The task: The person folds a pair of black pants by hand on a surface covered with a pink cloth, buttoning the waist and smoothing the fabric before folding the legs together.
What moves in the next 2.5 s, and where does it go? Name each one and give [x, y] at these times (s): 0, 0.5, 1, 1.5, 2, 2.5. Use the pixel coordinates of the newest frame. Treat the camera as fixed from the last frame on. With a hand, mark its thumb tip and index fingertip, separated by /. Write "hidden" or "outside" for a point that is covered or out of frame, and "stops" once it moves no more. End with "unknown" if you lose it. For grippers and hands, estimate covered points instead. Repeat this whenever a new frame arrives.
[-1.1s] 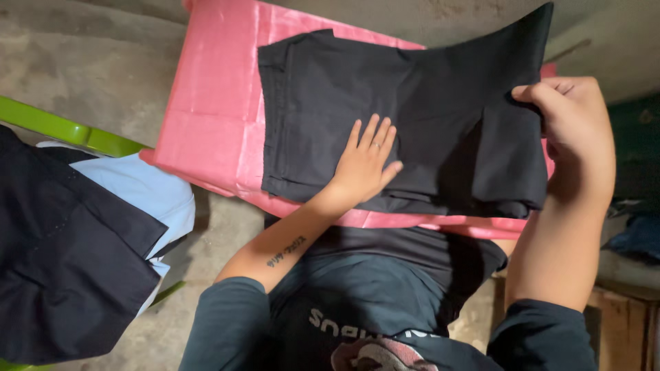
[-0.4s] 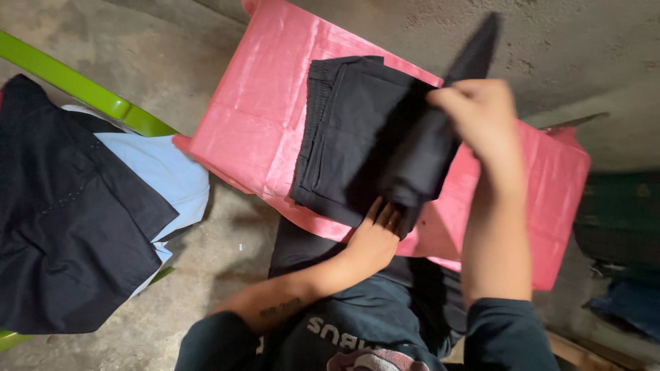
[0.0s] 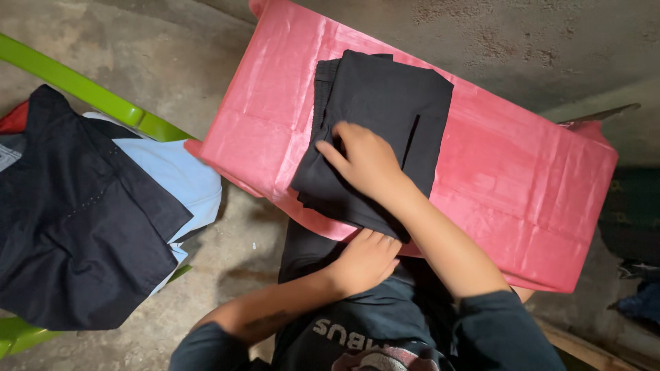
black pants: [376, 134] [382, 149] [392, 143] [383, 147] [371, 158] [370, 156]
left hand: [395, 265]/[390, 252] [312, 176]/[301, 166] [355, 177]/[357, 143] [364, 189]/[345, 136] [367, 146]/[362, 98] [379, 115]/[362, 68]
right hand: [323, 150]/[341, 144] [350, 221]/[353, 184] [312, 221]/[321, 176] [384, 168]/[419, 132] [386, 124]/[411, 96] [386, 120]/[419, 90]

